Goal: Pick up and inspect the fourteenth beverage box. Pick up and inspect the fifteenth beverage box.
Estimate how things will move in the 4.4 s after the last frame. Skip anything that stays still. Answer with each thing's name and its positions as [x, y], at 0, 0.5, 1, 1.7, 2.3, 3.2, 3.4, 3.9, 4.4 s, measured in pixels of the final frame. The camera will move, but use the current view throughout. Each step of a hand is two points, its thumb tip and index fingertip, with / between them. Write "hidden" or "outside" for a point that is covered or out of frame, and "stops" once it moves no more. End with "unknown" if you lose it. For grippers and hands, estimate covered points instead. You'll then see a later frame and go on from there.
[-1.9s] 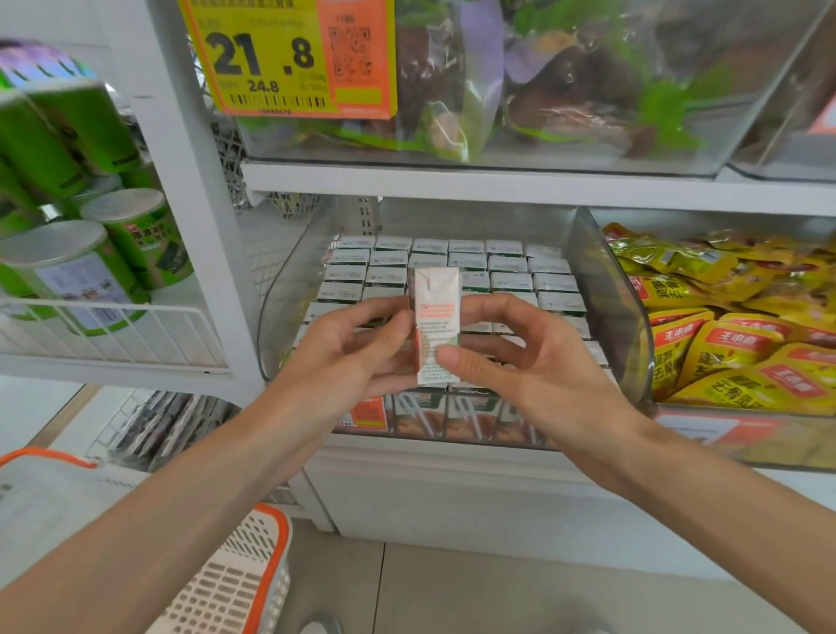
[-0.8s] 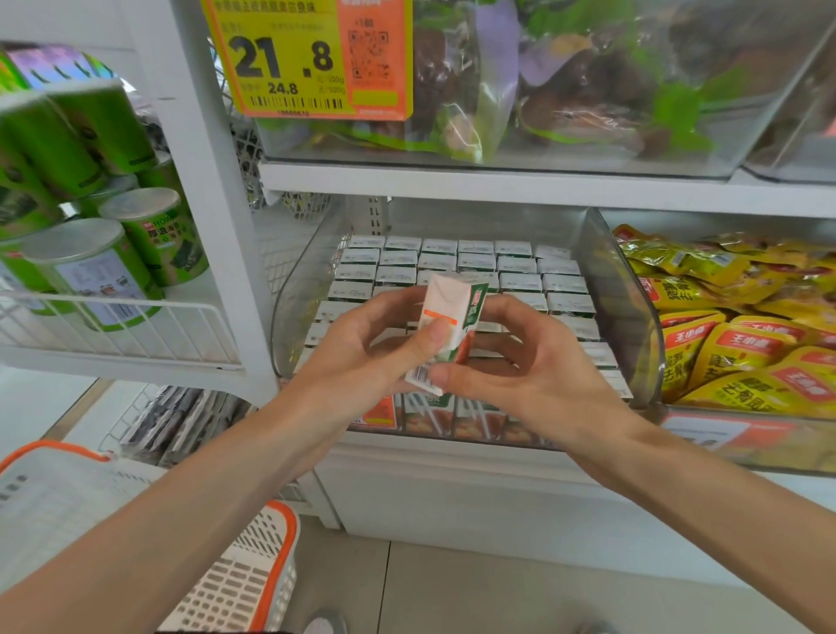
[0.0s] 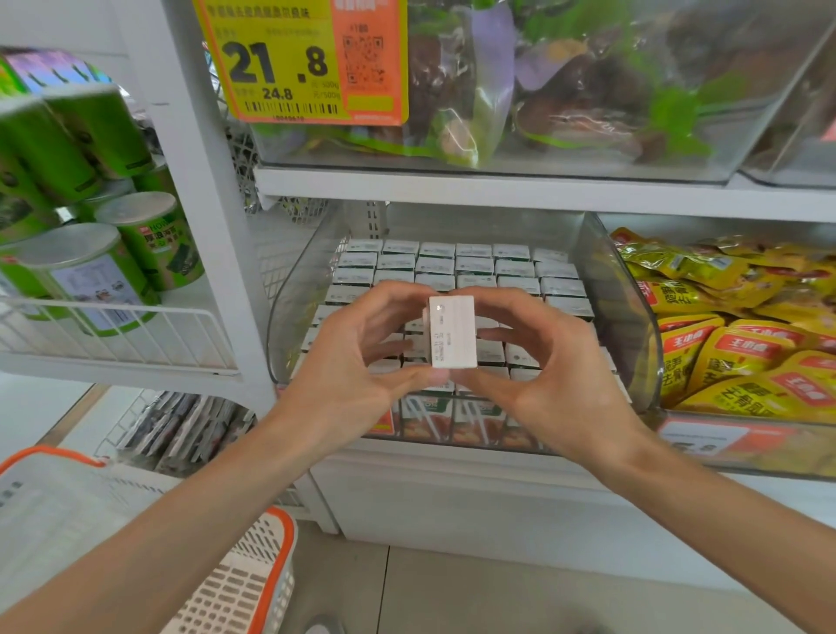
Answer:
small apple juice carton: [451, 332] [439, 326] [450, 308] [473, 304] [430, 310] [374, 291] [377, 300] [382, 318] [382, 318]
left hand: [452, 381]/[441, 299] [454, 358]/[418, 303] [448, 333]/[431, 292] [435, 316]/[448, 266] [418, 327]/[416, 289] [352, 363]/[371, 351] [352, 362]/[371, 349] [358, 358]/[380, 348] [367, 352]/[390, 337]
right hand: [451, 373]/[458, 295] [452, 358]/[457, 307] [454, 345]/[465, 277] [489, 285]/[454, 315] [422, 312]/[432, 276] [357, 284]/[367, 249] [363, 308]/[366, 272] [410, 321]/[403, 307] [440, 323]/[443, 313]

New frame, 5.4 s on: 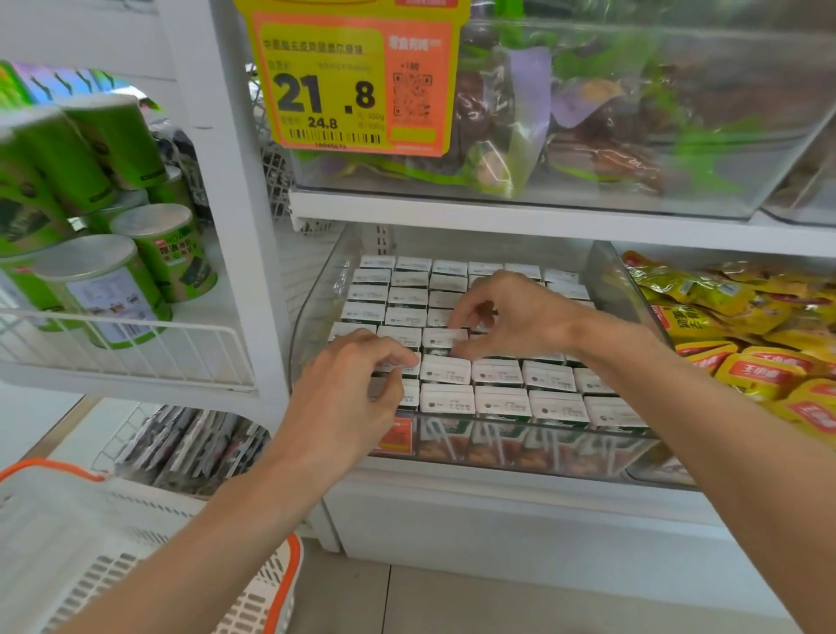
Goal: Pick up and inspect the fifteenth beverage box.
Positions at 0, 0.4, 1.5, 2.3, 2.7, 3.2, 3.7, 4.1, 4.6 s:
small apple juice carton: [444, 339] [458, 321] [485, 353] [474, 357] [486, 351] [486, 351] [476, 349] [489, 344] [486, 358]
left hand: [397, 371]/[420, 356] [440, 335]/[434, 284] [480, 361]/[486, 328] [481, 365]/[458, 324] [459, 343]/[467, 319] [464, 356]/[465, 306] [475, 356]/[467, 324] [471, 350]/[470, 333] [466, 385]/[473, 333]
right hand: [452, 350]/[453, 331] [473, 311]/[477, 282] [487, 382]/[489, 324] [493, 374]/[490, 341] [503, 361]/[507, 334] [483, 378]/[492, 344] [492, 368]/[483, 333] [487, 390]/[489, 335] [502, 384]/[490, 326]

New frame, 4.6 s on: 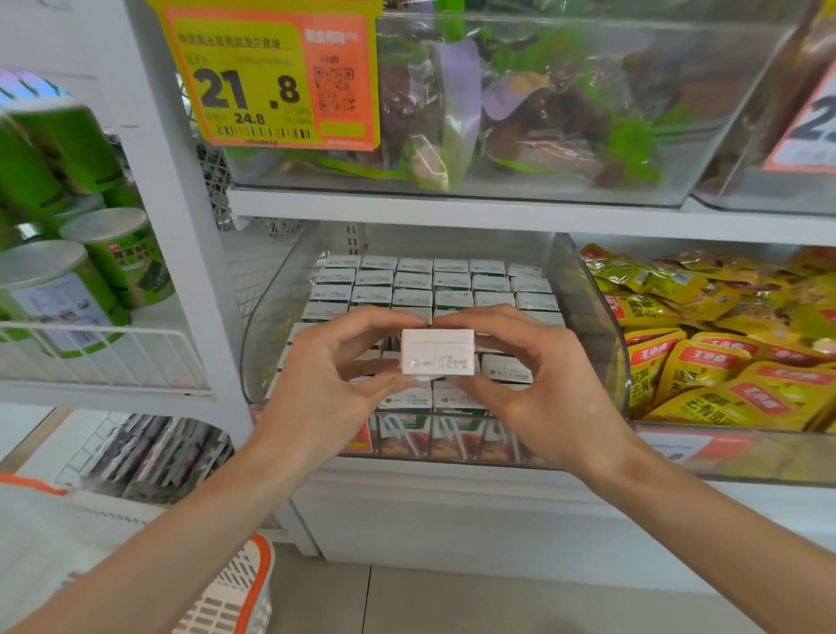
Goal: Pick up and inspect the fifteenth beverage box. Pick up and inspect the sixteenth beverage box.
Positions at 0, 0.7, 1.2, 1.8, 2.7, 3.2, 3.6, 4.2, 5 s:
small apple juice carton: [436, 352] [454, 341] [446, 345] [425, 336] [407, 316] [407, 339] stops
small apple juice carton: hidden hidden hidden hidden hidden hidden [456, 341] [456, 341] [462, 316]
left hand: [417, 380]/[422, 327] [415, 340]/[444, 299] [397, 337]/[445, 296] [412, 371]/[415, 313] [319, 370]/[354, 345] [342, 366]/[369, 349] [452, 342]/[454, 322] [446, 346]/[451, 323] [460, 292]/[469, 275]
right hand: [455, 378]/[440, 320] [475, 315]/[455, 328] [469, 329]/[454, 319] [440, 364]/[441, 312] [406, 318]/[401, 278] [427, 337]/[414, 313] [496, 343]/[480, 341] [514, 358]/[496, 351] [471, 328]/[478, 293]

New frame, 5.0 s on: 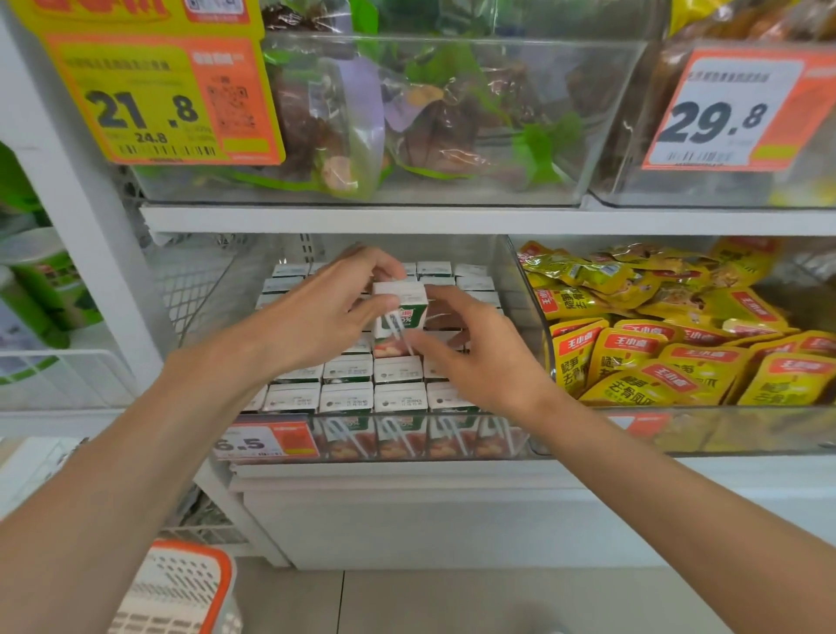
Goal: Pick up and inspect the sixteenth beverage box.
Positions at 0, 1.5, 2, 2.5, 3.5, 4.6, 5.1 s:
small apple juice carton: [400, 318] [369, 339] [367, 338] [363, 333] [380, 327] [381, 336] [388, 331]
left hand: [394, 295]/[403, 278] [361, 348]/[375, 326] [357, 335]/[372, 326] [363, 338]/[373, 320] [359, 334]/[357, 302] [392, 362]/[371, 312] [395, 373]/[373, 307]
right hand: [407, 329]/[416, 294] [387, 342]/[389, 327] [383, 360]/[388, 327] [371, 354]/[363, 326] [398, 352]/[403, 321] [383, 381]/[385, 316] [387, 370]/[391, 297]

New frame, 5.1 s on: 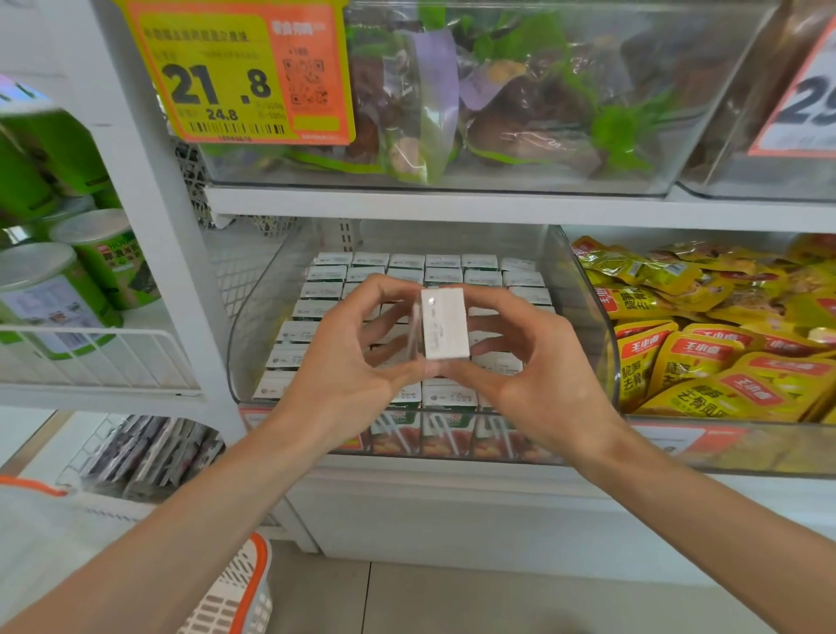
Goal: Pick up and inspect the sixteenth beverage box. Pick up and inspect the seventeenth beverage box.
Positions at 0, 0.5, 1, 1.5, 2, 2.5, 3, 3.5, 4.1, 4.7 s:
small apple juice carton: [443, 324] [432, 317] [429, 325] [446, 334] [451, 322] [427, 320] [454, 307] [447, 308] [442, 336] [442, 336]
left hand: [450, 369]/[430, 298] [454, 358]/[409, 294] [432, 351]/[414, 300] [413, 310]/[451, 281] [421, 319]/[438, 268] [409, 354]/[415, 310] [389, 358]/[400, 320] [376, 357]/[406, 343] stops
right hand: [441, 364]/[447, 289] [438, 359]/[440, 304] [442, 352]/[441, 294] [468, 308]/[461, 304] [466, 312]/[439, 325] [432, 338]/[432, 289] [453, 309]/[456, 268] [448, 298]/[442, 264] [453, 334]/[437, 318] [487, 347]/[480, 320]

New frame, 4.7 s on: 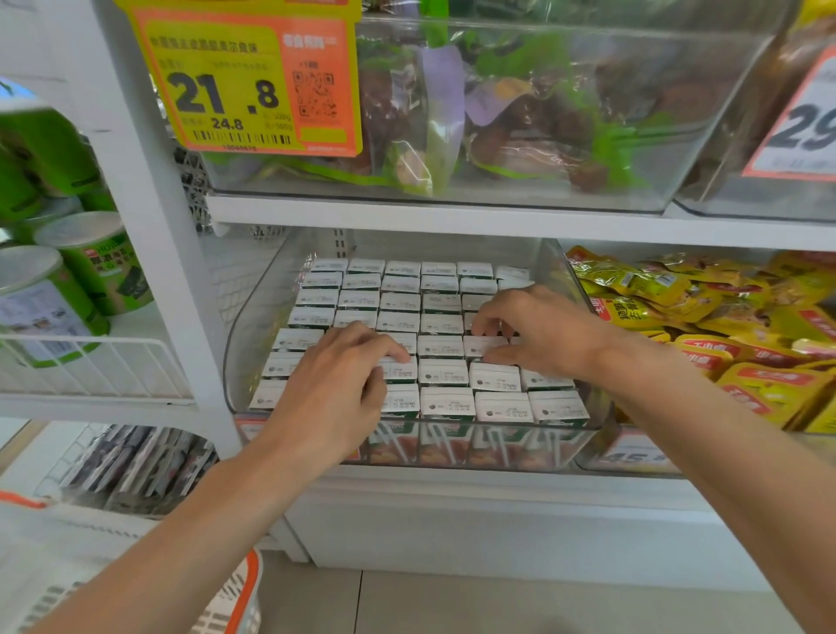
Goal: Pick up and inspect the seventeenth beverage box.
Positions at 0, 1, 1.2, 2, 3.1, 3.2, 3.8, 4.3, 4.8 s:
small apple juice carton: [485, 346] [446, 351] [443, 338] [417, 337] [417, 327] [410, 336] [421, 332] [417, 330] [418, 337]
left hand: [375, 366]/[406, 353] [431, 341]/[444, 315] [426, 334]/[436, 311] [416, 332]/[426, 320] [397, 329]/[410, 321] [404, 334]/[400, 318] [389, 325]/[408, 316] [387, 321]/[407, 316] [387, 335]/[407, 321]
right hand: [484, 356]/[477, 328] [472, 317]/[472, 277] [468, 338]/[466, 314] [425, 364]/[426, 322] [450, 351]/[439, 328] [449, 347]/[440, 330] [451, 347]/[449, 328] [469, 350]/[438, 329] [466, 346]/[445, 334]

